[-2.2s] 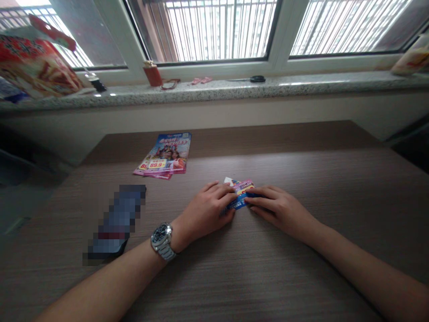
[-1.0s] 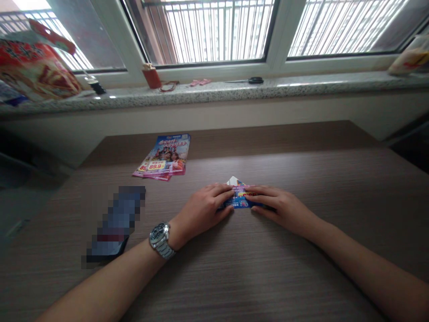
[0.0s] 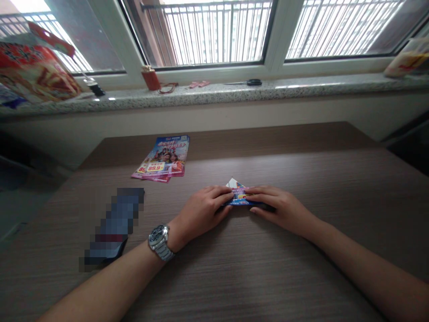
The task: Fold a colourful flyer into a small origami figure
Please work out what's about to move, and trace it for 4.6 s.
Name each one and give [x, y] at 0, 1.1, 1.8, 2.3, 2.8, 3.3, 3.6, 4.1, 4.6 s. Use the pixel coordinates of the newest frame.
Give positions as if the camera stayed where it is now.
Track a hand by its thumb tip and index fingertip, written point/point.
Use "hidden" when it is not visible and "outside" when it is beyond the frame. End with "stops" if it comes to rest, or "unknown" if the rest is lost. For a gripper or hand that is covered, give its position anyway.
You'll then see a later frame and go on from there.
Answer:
left hand: [232, 207]/[238, 196] [227, 201]/[233, 196] [223, 195]/[226, 187] [225, 199]/[231, 182] [234, 211]/[239, 202] [233, 208]/[239, 202] [231, 207]/[239, 201] [230, 207]/[241, 196] [231, 207]/[240, 197]
right hand: [254, 209]/[244, 200] [261, 197]/[252, 194] [260, 195]/[258, 193] [258, 196]/[255, 193] [256, 196]/[252, 186] [252, 202]/[245, 190] [252, 201]/[244, 190] [252, 202]/[246, 190] [260, 193]/[251, 189]

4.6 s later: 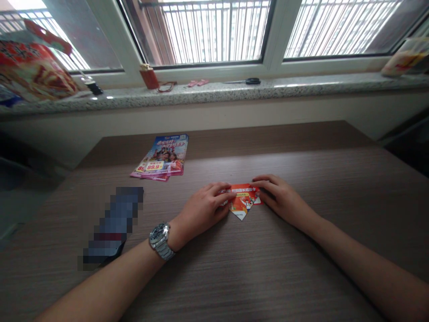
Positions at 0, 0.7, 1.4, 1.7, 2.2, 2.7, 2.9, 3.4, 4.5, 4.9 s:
colourful folded paper flyer: [241, 199] [240, 199] [240, 198] [240, 200] [240, 202] [240, 204] [240, 204] [240, 204] [240, 209] [240, 209]
left hand: [230, 206]/[238, 196] [229, 205]/[237, 187] [230, 204]/[238, 186] [229, 205]/[239, 188] [228, 206]/[237, 186] [231, 206]/[238, 199] stops
right hand: [258, 192]/[250, 187] [257, 192]/[247, 186] [255, 194]/[247, 186] [255, 195]/[247, 183] [253, 199]/[246, 186] [251, 205]/[243, 199] [252, 207]/[242, 202] [252, 203]/[242, 200] [251, 200]/[247, 202] [246, 207]/[241, 198]

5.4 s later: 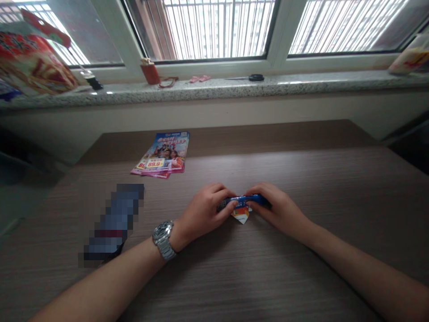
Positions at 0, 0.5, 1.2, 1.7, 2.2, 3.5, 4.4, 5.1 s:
left hand: [237, 204]/[239, 200] [237, 201]/[238, 202] [240, 201]/[239, 206] [240, 203]/[240, 208] [243, 204]/[242, 207] [244, 206]/[242, 210] [241, 204]/[239, 209] [240, 203]/[239, 205]
right hand: [249, 203]/[247, 200] [250, 199]/[248, 199] [249, 203]/[245, 204] [249, 203]/[247, 207] [247, 204]/[246, 208] [248, 204]/[247, 206] [256, 195]/[246, 204] [252, 201]/[249, 205]

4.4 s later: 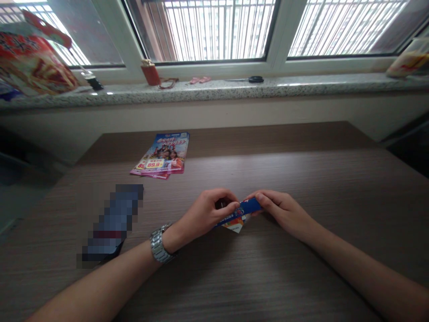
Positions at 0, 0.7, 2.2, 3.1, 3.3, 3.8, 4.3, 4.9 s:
right hand: [255, 196]/[246, 205] [252, 202]/[248, 206] [253, 202]/[244, 204] [250, 203]/[248, 206] stops

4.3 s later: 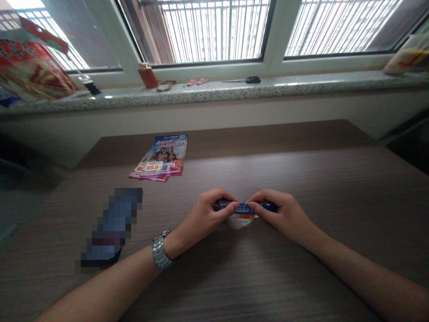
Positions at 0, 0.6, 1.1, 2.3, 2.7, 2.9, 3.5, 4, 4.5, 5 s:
colourful folded paper flyer: [244, 211] [243, 212] [244, 209] [247, 204] [246, 202] [245, 205] stops
left hand: [240, 205]/[238, 207] [240, 204]/[238, 209] [239, 202]/[239, 204] [231, 199]/[238, 187] [242, 219]/[250, 200] [240, 219]/[247, 204] stops
right hand: [250, 205]/[248, 208] [248, 207]/[246, 208] [251, 203]/[250, 207] [253, 200]/[248, 201] [250, 198]/[246, 194] [252, 196]/[247, 197] [251, 198]/[251, 199] [249, 197]/[250, 199] [250, 202]/[252, 203] [250, 213]/[255, 213]

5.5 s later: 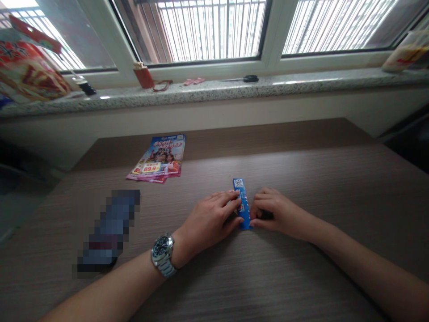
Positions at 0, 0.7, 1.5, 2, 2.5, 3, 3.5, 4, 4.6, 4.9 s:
right hand: [250, 223]/[255, 221] [249, 218]/[253, 216] [251, 205]/[254, 207] [251, 211]/[254, 211] [252, 228]/[256, 226] [251, 203]/[253, 206] [248, 196]/[250, 198] [245, 180]/[248, 183] [247, 192]/[250, 195] [250, 208]/[253, 209]

